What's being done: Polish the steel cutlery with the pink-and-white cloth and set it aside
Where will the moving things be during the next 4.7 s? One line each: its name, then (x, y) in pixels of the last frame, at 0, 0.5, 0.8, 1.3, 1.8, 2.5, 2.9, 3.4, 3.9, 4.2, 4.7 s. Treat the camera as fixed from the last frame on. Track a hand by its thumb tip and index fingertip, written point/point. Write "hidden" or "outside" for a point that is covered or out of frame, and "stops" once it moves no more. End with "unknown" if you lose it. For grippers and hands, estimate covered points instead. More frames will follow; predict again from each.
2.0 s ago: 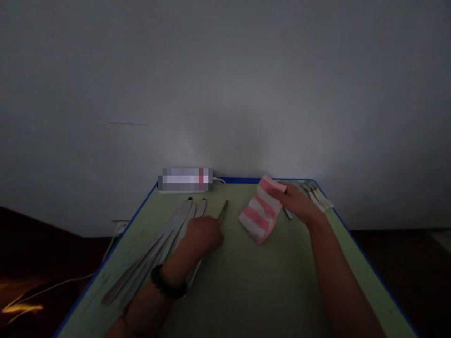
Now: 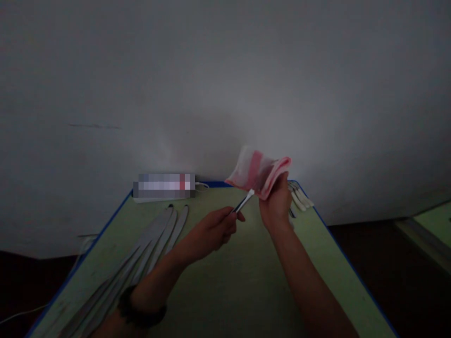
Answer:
pink-and-white striped cloth: (259, 172) (250, 177) (239, 175) (271, 171) (266, 173) (253, 179) (274, 171) (226, 191) (274, 172) (222, 195) (276, 173)
steel table knife: (246, 200) (250, 203) (243, 188) (258, 199) (254, 199) (248, 202) (264, 198) (253, 184) (257, 202) (239, 189) (252, 206)
left hand: (237, 216)/(242, 223) (242, 221)/(246, 230) (238, 211)/(240, 222) (242, 223)/(242, 239) (236, 219)/(232, 239) (236, 218)/(229, 237) (237, 234)/(246, 238) (228, 213)/(228, 226) (234, 223)/(235, 234) (224, 215)/(228, 223) (228, 227)/(224, 240)
right hand: (284, 172)/(270, 169) (260, 172)/(254, 170) (265, 174)/(243, 179) (286, 166)/(276, 179) (281, 170)/(269, 184) (272, 175)/(263, 192) (297, 164)/(284, 175) (237, 191)/(232, 209) (288, 171)/(276, 181) (234, 195)/(227, 216) (283, 168)/(268, 179)

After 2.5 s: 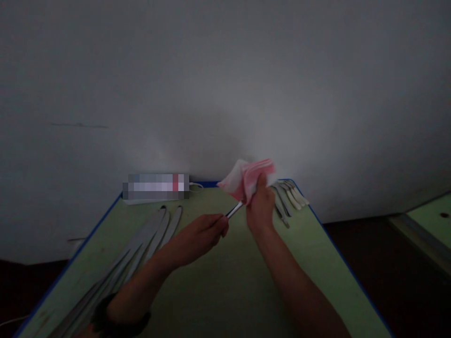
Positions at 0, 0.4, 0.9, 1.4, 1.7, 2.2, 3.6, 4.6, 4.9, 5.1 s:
pink-and-white striped cloth: (248, 178) (269, 171) (220, 191) (269, 172) (216, 195) (271, 172) (219, 224) (213, 239) (214, 242) (201, 236)
steel table knife: (242, 203) (257, 199) (246, 184) (249, 203) (231, 190) (244, 207) (219, 186) (252, 209) (251, 214) (251, 214)
steel table knife: (114, 280) (114, 280) (114, 280) (114, 280) (114, 280) (114, 280) (114, 280) (114, 280) (114, 280) (100, 286)
left hand: (229, 220)/(222, 239) (229, 237)/(239, 239) (221, 214)/(221, 228) (226, 224)/(228, 235) (216, 217)/(221, 224) (220, 229)/(216, 243) (201, 207)/(200, 215) (169, 226)/(159, 227) (131, 258)/(126, 252) (127, 264)/(122, 265)
right hand: (266, 175)/(257, 192) (291, 163)/(278, 175) (230, 192)/(225, 211) (282, 170)/(270, 181) (226, 195)/(221, 217) (277, 168)/(262, 179) (225, 208)/(227, 207) (254, 207)/(255, 203) (209, 230)/(219, 219) (195, 247)/(206, 228)

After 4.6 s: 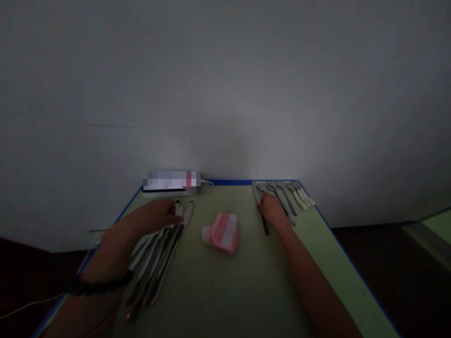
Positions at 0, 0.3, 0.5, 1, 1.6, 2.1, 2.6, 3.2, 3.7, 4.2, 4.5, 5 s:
pink-and-white striped cloth: (223, 232) (224, 235) (211, 230) (224, 228) (233, 216) (220, 214) (216, 223) (245, 204) (234, 210) (224, 215) (218, 220) (239, 201)
steel table knife: (151, 257) (151, 257) (133, 260) (125, 254) (194, 244) (200, 243) (213, 240) (236, 242) (236, 237) (230, 236) (227, 240) (236, 237)
left hand: (184, 218)/(175, 218) (151, 244)/(146, 239) (148, 249)/(144, 250) (148, 234)/(138, 243) (202, 235)/(209, 224) (205, 237)/(211, 234) (218, 246)/(223, 251) (230, 273)/(237, 270) (229, 260)/(233, 266) (222, 253)/(227, 259) (226, 265)/(233, 267) (226, 260)/(223, 278)
right hand: (262, 204)/(263, 201) (220, 222)/(229, 214) (207, 238)/(217, 221) (228, 217)/(225, 218) (239, 212)/(235, 208) (239, 210)/(237, 202) (223, 222)/(216, 234) (251, 195)/(241, 201) unknown

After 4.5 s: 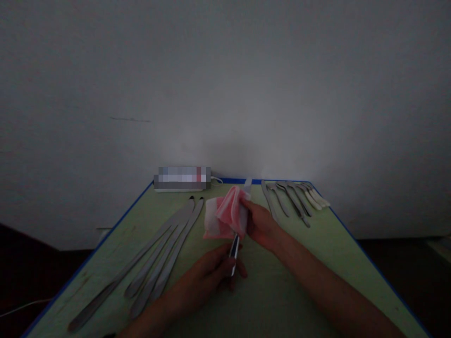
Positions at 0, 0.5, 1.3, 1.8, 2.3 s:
pink-and-white striped cloth: (227, 213) (249, 196) (261, 178) (222, 216) hidden
steel table knife: (239, 229) (248, 227) (254, 215) (233, 219) (250, 220)
left hand: (237, 259)/(243, 263) (237, 253)/(232, 274) (234, 250)/(232, 267) (229, 249)/(227, 264) (233, 253)/(230, 269)
right hand: (240, 199)/(234, 206) (266, 184)/(255, 194) (269, 177)/(268, 179) (236, 211)/(232, 222) unknown

